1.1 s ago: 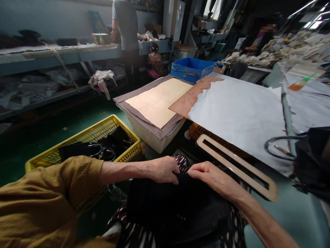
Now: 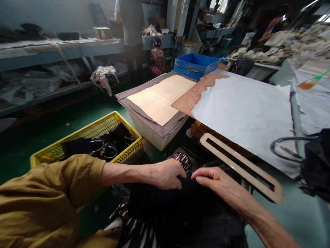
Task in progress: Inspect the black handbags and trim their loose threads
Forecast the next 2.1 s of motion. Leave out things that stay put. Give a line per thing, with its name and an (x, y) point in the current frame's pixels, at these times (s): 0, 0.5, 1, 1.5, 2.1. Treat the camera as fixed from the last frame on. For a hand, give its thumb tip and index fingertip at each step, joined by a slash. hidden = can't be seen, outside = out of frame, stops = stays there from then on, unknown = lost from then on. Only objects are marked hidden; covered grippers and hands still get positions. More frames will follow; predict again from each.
left hand: (179, 187)/(177, 187) (180, 188)/(177, 187) (179, 185)/(190, 185) (185, 182)/(185, 184) (185, 175)/(177, 178)
right hand: (196, 180)/(189, 180) (192, 180)/(189, 185) (192, 181)/(187, 179) (193, 180)/(191, 184) (192, 177)/(196, 186)

